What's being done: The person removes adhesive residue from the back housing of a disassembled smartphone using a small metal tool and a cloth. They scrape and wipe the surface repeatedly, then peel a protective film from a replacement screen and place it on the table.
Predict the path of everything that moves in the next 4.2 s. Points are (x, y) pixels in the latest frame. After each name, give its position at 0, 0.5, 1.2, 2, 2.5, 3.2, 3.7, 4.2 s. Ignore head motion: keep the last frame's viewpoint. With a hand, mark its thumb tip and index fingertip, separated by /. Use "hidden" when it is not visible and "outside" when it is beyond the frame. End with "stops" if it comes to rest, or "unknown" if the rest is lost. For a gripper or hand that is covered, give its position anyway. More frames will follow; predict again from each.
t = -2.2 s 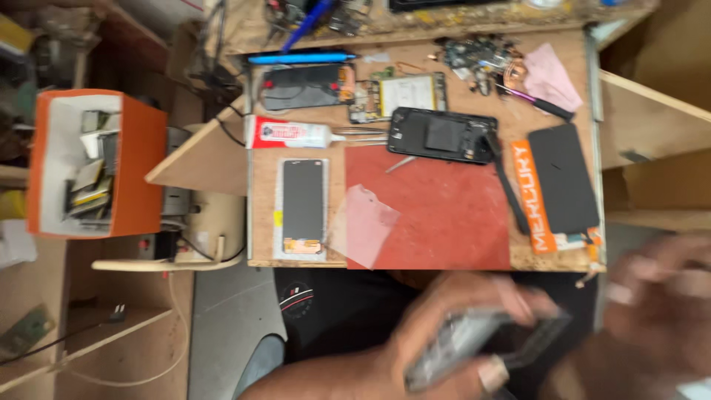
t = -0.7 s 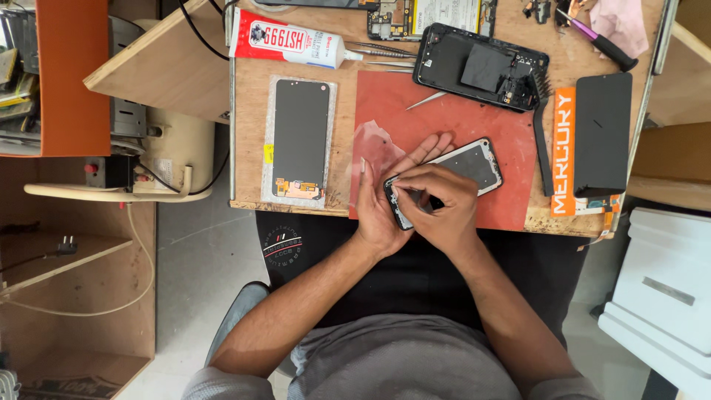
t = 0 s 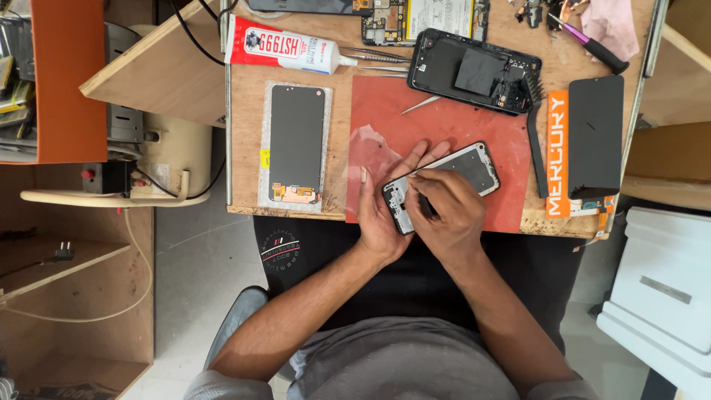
right hand: (408, 187)/(412, 178) (418, 181)/(423, 175) (404, 186)/(410, 180) (409, 184)/(416, 179) (406, 189)/(414, 183) (409, 186)/(415, 178) (408, 185)/(417, 183) (447, 158)/(456, 161)

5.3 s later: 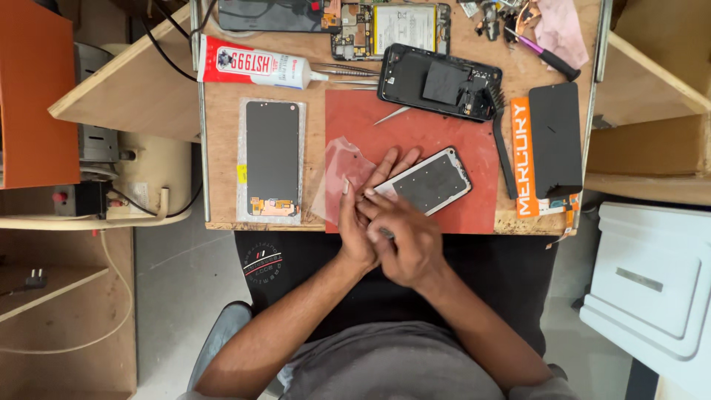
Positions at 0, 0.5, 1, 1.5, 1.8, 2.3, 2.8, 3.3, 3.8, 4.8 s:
small metal blade: hidden (459, 152) (456, 147) (452, 148) (472, 149) (461, 146) (489, 145) (456, 148) (460, 146) (468, 143)
left hand: (345, 178)/(397, 149) (393, 213)/(396, 147) (400, 213)/(396, 147) (409, 212)/(400, 150) (408, 214)/(394, 152) (408, 213)/(404, 156) (409, 213)/(404, 158) (407, 213)/(405, 160) (409, 210)/(404, 155) (399, 214)/(401, 161)
right hand: (387, 207)/(392, 201) (465, 152)/(474, 149) (463, 146)/(471, 149) (460, 148)/(464, 151) (481, 144)/(491, 146) (466, 144)/(474, 150) (497, 144)/(506, 140) (453, 150)/(460, 150) (410, 193)/(412, 190) (516, 145)/(523, 142)

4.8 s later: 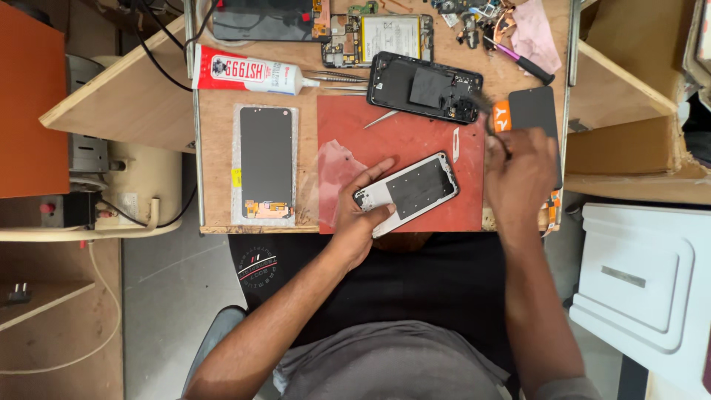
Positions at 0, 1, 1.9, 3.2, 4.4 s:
silver and black phone frame: (407, 194) (404, 194) (403, 187) (457, 228) (486, 263)
black cleaning brush: (489, 128) (471, 163) (474, 173) (518, 181) (550, 185)
left hand: (393, 212)/(392, 161) (393, 209)/(393, 168) (390, 209)/(391, 170) (419, 269)/(406, 205) (448, 298)/(449, 245)
right hand: (501, 142)/(507, 139) (496, 182)/(470, 158) (498, 200)/(482, 173) (519, 230)/(499, 203) (536, 243)/(518, 239)

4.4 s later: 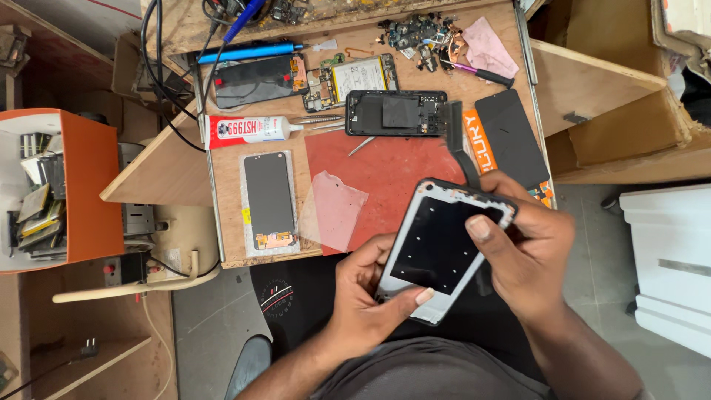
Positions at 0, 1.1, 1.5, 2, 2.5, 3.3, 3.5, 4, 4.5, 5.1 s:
silver and black phone frame: (442, 250) (291, 203) (284, 206) (298, 206) (289, 205) (292, 210) (296, 209) (303, 211) (391, 256) (330, 226)
black cleaning brush: (468, 172) hidden hidden hidden hidden (553, 277) (541, 189) (424, 167) (363, 171) (350, 171)
left hand: (421, 289)/(417, 242) (323, 237)/(290, 194) (317, 240)/(281, 198) (330, 235)/(302, 187) (326, 233)/(297, 188) (327, 235)/(298, 184) (333, 237)/(308, 188) (334, 243)/(319, 198) (403, 271)/(409, 250) (344, 255)/(342, 222)
right hand: (465, 221)/(464, 225) (577, 276)/(554, 260) (582, 282)/(563, 273) (568, 274)/(554, 275) (587, 303)/(575, 313) (577, 255)/(566, 248) (538, 216)/(541, 198) (427, 183)/(427, 143) (376, 189)/(357, 166) (374, 224)/(364, 195)

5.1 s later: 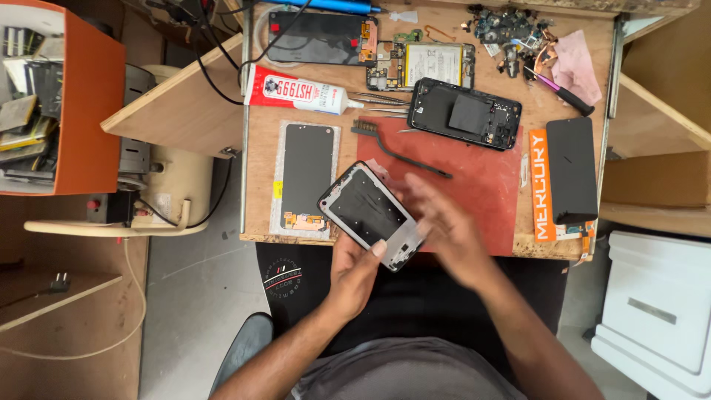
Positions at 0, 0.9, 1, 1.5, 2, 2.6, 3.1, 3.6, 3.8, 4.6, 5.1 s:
silver and black phone frame: (371, 216) (610, 242) (613, 237) (456, 215) stops
clear plastic film: (379, 170) (432, 244) (435, 244) (362, 221) (359, 230) (371, 226) (376, 214) (375, 219) (384, 212) stops
small metal blade: (523, 170) (523, 170) (523, 170) (523, 170) (531, 199) hidden hidden (379, 209) (368, 209) stops
left hand: (381, 250)/(382, 212) (400, 256)/(407, 246) (404, 254)/(404, 243) (347, 219)/(343, 213) (348, 221)/(343, 215) (358, 218)/(365, 211) (366, 217)/(365, 204) (354, 215)/(352, 208) (354, 216)/(352, 210) (360, 220)/(356, 216) (358, 221)/(356, 218)
right hand: (416, 222)/(410, 187) (600, 260)/(608, 251) (602, 242)/(604, 228) (475, 224)/(479, 192) (537, 236)/(528, 207) (561, 254)/(558, 252) (479, 226)/(479, 220) (390, 219)/(394, 208) (376, 219)/(377, 209) (374, 221)/(378, 217) (376, 221)/(378, 219)

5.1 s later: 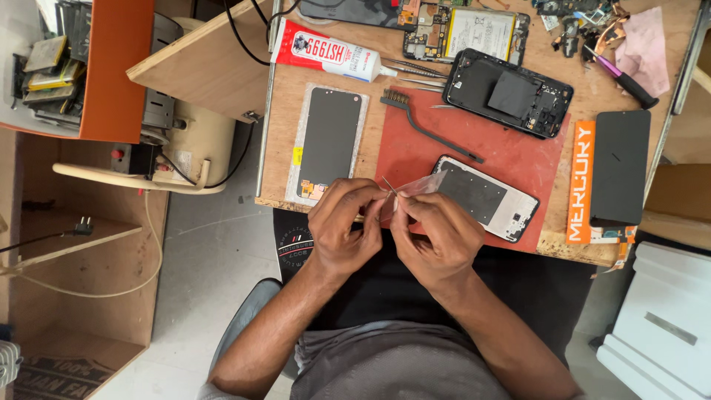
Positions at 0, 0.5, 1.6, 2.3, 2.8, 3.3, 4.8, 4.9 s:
clear plastic film: (413, 189) (409, 196) (415, 180) (415, 184) (413, 186) (412, 191) (403, 176) (402, 176)
left hand: (379, 196)/(379, 191) (373, 193)/(374, 193) (376, 180)/(375, 173) (372, 186)/(379, 182) (376, 186)/(382, 185) (376, 186)/(379, 184) (367, 168)/(368, 166) (370, 166)/(369, 165)
right hand: (399, 197)/(403, 195) (392, 202)/(398, 201) (409, 189)/(412, 173) (399, 189)/(406, 194) (397, 187)/(402, 195) (396, 195)/(398, 200) (402, 204)/(407, 207) (405, 201)/(409, 201)

